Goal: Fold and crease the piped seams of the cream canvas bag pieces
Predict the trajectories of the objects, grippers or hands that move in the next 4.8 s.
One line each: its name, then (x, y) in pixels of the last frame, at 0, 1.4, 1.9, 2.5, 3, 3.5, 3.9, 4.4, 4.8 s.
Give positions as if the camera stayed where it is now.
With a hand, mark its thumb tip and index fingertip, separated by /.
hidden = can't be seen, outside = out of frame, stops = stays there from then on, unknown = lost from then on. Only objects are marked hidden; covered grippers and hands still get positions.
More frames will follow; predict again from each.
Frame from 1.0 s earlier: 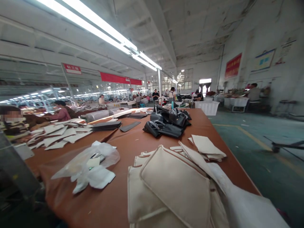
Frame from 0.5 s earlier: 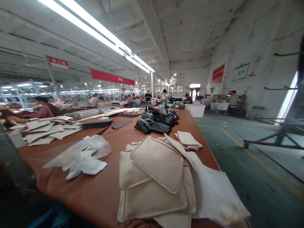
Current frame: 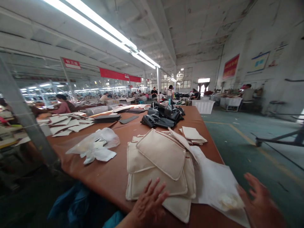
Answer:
cream canvas pouch with brown seams: (182, 141) (169, 130) (150, 166) (167, 217) (157, 226) outside (168, 209) (168, 200) (165, 201)
left hand: (158, 210)/(168, 194) (154, 169)/(157, 158) unknown
right hand: (239, 189)/(248, 177) (170, 134)/(170, 137) (155, 177)/(150, 180) (175, 204)/(170, 203) (167, 200)/(170, 209) (166, 204)/(161, 210) (171, 185)/(170, 188) (167, 175)/(169, 184) (160, 181)/(162, 184)

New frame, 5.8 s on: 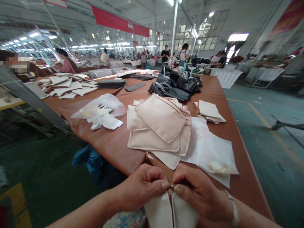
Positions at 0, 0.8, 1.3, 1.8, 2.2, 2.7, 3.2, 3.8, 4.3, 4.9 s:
cream canvas pouch with brown seams: (170, 208) (169, 213) (160, 212) (125, 226) (133, 222) (137, 226) (146, 222) (157, 216) (155, 208) (156, 207)
left hand: (173, 184)/(164, 194) (165, 181)/(157, 200) (135, 209)/(114, 196) (124, 217)/(113, 213) outside/(116, 226) (133, 205)/(128, 194) (156, 216)/(144, 201) (151, 203)/(153, 200) (149, 197)/(154, 198) (147, 198)/(156, 201)
right hand: (178, 188)/(176, 188) (179, 196)/(183, 202) (176, 187)/(191, 196) (143, 212)/(145, 203) (156, 191)/(146, 170) (150, 198)/(157, 191) (157, 185)/(159, 191) (168, 189)/(168, 188) (166, 188)/(155, 189) (167, 183)/(166, 183)

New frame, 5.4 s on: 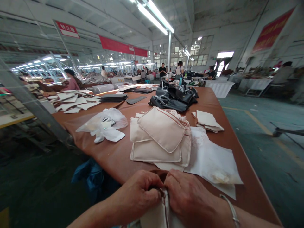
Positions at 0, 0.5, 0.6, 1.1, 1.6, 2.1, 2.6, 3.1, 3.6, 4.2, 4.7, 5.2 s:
cream canvas pouch with brown seams: (161, 212) (163, 212) (161, 214) (165, 219) (175, 210) (173, 211) (171, 215) (172, 216) (176, 218) (172, 227) (170, 218) (172, 219)
left hand: (157, 199)/(166, 205) (159, 201)/(164, 204) (161, 199)/(164, 204) (163, 220)/(164, 219) (170, 208)/(168, 211) (171, 210)/(163, 210) (168, 200)/(166, 206) (155, 182)/(160, 188) (163, 198)/(164, 199) (162, 195)/(164, 202) (167, 195)/(167, 200) (169, 201)/(174, 210)
right hand: (173, 192)/(168, 196) (172, 203)/(169, 191) (172, 201)/(168, 195) (171, 195)/(171, 204) (173, 183)/(173, 189) (174, 189)/(176, 188) (169, 199)/(169, 193) (171, 196)/(175, 205) (171, 196)/(175, 206) (173, 217)/(177, 224) (171, 199)/(174, 205) (174, 195)/(173, 199)

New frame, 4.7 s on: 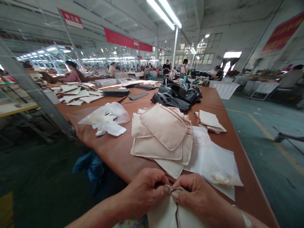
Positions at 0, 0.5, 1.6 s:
cream canvas pouch with brown seams: (171, 214) (173, 215) (179, 222)
left hand: (168, 191)/(168, 196) (170, 198)/(175, 207) (177, 203)/(167, 211)
right hand: (172, 196)/(174, 202) (175, 192)/(174, 196) (184, 194)/(181, 209)

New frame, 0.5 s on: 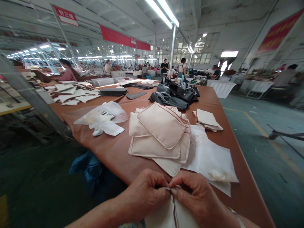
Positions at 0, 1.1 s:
cream canvas pouch with brown seams: (170, 214) (176, 220)
left hand: (168, 197)/(172, 205) (174, 202)/(164, 210)
right hand: (173, 191)/(171, 194) (180, 193)/(179, 207)

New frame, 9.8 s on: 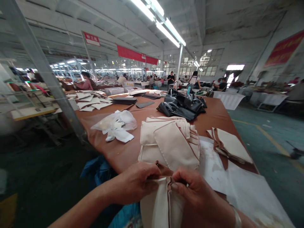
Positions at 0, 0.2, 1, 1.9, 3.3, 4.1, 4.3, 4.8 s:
cream canvas pouch with brown seams: (162, 206) (163, 214) (171, 215) (176, 214) (180, 221) (182, 215) (177, 204) (174, 174)
left hand: (159, 186)/(160, 188) (168, 196)/(171, 194) (172, 193)/(168, 201) (170, 191)/(168, 200) (180, 195)/(173, 208) (189, 196)/(178, 204) (180, 182)/(169, 198) (188, 188)/(162, 192)
right hand: (172, 187)/(176, 191) (171, 194)/(173, 198) (173, 184)/(173, 195) (173, 184)/(176, 192) (181, 189)/(186, 206) (185, 198)/(192, 208) (191, 194)/(194, 202) (189, 188)/(198, 190)

